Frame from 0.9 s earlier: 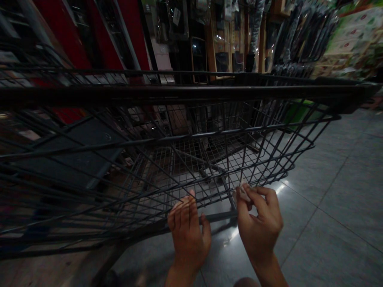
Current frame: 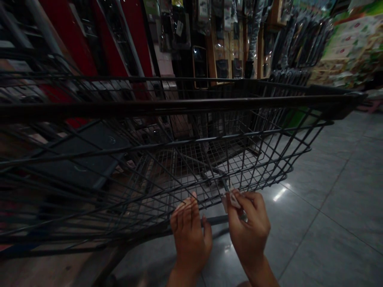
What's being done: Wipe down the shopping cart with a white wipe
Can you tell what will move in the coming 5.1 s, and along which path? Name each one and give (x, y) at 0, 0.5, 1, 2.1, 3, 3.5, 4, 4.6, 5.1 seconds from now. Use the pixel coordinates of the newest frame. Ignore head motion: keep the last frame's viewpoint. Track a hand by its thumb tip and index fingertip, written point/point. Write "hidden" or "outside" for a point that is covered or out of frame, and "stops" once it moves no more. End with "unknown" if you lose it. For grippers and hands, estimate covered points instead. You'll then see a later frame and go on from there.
crumpled white wipe: (232, 200) (222, 209) (216, 203) (206, 207) (183, 210) (172, 205) (183, 219) (144, 193) (119, 202)
left hand: (199, 213)/(198, 198) (197, 221)/(195, 199) (185, 228)/(185, 205) (158, 226)/(162, 204) (160, 229)/(162, 203) (161, 229)/(161, 205) (151, 237)/(159, 217) (119, 214)/(97, 194) (120, 215)/(100, 195)
right hand: (231, 198)/(229, 194) (222, 208)/(223, 202) (215, 201)/(217, 197) (201, 204)/(203, 205) (181, 208)/(181, 209) (167, 205)/(169, 203) (180, 216)/(179, 219) (152, 201)/(143, 190) (126, 210)/(122, 201)

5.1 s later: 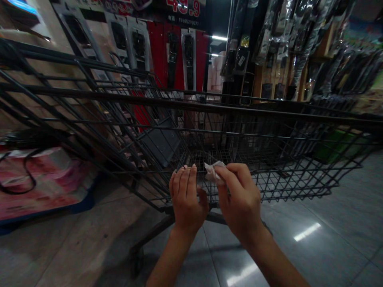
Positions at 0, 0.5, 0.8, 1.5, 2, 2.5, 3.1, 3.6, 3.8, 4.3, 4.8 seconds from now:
crumpled white wipe: (214, 171) (220, 181) (205, 170) (225, 169) (234, 176) (256, 172) (232, 171) (259, 179) (285, 175) (260, 171) (271, 167)
left hand: (198, 186)/(195, 166) (196, 187)/(197, 167) (197, 188)/(198, 169) (196, 189)/(197, 168) (195, 189)/(197, 169) (198, 191)/(199, 170) (198, 192)/(198, 170) (199, 190)/(198, 170) (204, 193)/(198, 171) (223, 191)/(230, 170) (224, 191)/(229, 169)
right hand: (221, 177)/(215, 172) (225, 185)/(217, 180) (206, 176)/(202, 168) (231, 172)/(226, 167) (241, 179)/(235, 173) (263, 175)/(258, 170) (240, 178)/(233, 172) (266, 184)/(260, 177) (284, 177)/(285, 173) (264, 178)/(258, 170) (275, 171)/(272, 167)

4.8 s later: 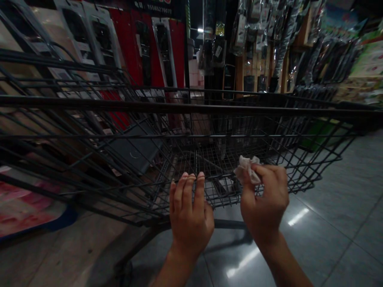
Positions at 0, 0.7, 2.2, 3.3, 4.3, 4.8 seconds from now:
crumpled white wipe: (247, 169) (239, 189) (272, 171) (294, 182) (284, 167) (289, 158)
right hand: (251, 174)/(247, 169) (244, 190)/(241, 189) (269, 172)/(267, 167) (287, 180)/(288, 176) (288, 174)/(280, 167) (297, 162)/(291, 158)

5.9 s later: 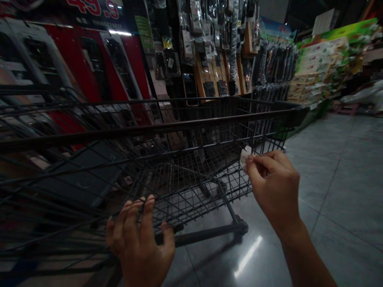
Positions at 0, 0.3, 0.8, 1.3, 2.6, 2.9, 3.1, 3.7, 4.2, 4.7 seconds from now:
crumpled white wipe: (246, 157) (251, 161) (229, 175) (194, 183) (161, 200) (174, 218) (172, 217) (167, 214) (167, 216) (162, 223)
left hand: (163, 218)/(152, 198) (164, 218)/(151, 200) (161, 218)/(152, 201) (153, 209)/(149, 192) (136, 227)/(140, 217) (143, 232)/(149, 218) (143, 234)/(150, 218) (142, 236)/(149, 218) (142, 235)/(149, 217) (144, 233)/(150, 218)
right hand: (249, 159)/(246, 162) (255, 165)/(251, 165) (235, 185)/(229, 178) (199, 188)/(191, 187) (161, 209)/(160, 205) (178, 224)/(175, 222) (172, 227)/(165, 225) (169, 221)/(169, 217) (170, 223)/(167, 220) (165, 232)/(159, 227)

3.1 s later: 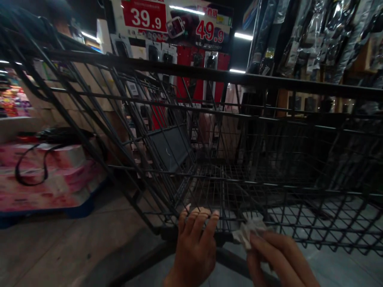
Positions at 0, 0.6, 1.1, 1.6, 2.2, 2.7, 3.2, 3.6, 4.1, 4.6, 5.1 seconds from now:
crumpled white wipe: (250, 230) (247, 223) (243, 226) (230, 232) (262, 236) (333, 246) (311, 241) (311, 243) (292, 241) (330, 240) (312, 270)
left hand: (208, 231)/(218, 216) (206, 234)/(219, 216) (206, 232)/(218, 215) (208, 232)/(219, 216) (207, 231)/(218, 215) (215, 247)/(224, 227) (233, 261)/(241, 235) (233, 258)/(245, 233) (232, 259)/(246, 234) (233, 259)/(248, 235) (230, 275)/(242, 238)
right hand: (248, 245)/(241, 236) (253, 235)/(248, 229) (248, 237)/(243, 232) (235, 246)/(225, 234) (271, 249)/(261, 239) (328, 249)/(334, 242) (306, 252)/(300, 244) (314, 253)/(309, 245) (294, 252)/(288, 242) (337, 245)/(335, 237) (311, 276)/(306, 266)

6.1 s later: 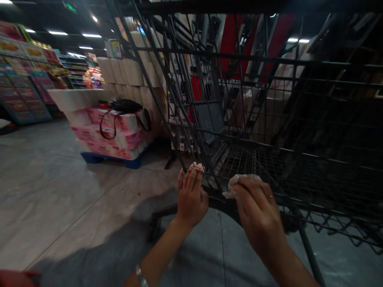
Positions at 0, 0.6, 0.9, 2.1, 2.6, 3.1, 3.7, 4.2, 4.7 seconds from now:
crumpled white wipe: (239, 185) (212, 180) (220, 198) (212, 192) (201, 188) (192, 173) (198, 176) (191, 174) (192, 184)
left hand: (200, 188)/(204, 169) (200, 190)/(204, 171) (197, 191)/(205, 171) (196, 196)/(204, 172) (186, 183)/(181, 167) (189, 179)/(194, 175) (190, 179)/(194, 177) (189, 180)/(194, 178) (189, 183)/(193, 183)
right hand: (237, 195)/(230, 185) (217, 182)/(210, 175) (227, 200)/(217, 194) (217, 197)/(211, 189) (211, 192)/(202, 186) (197, 187)/(189, 176) (202, 189)/(197, 178) (196, 183)/(190, 172) (195, 192)/(190, 181)

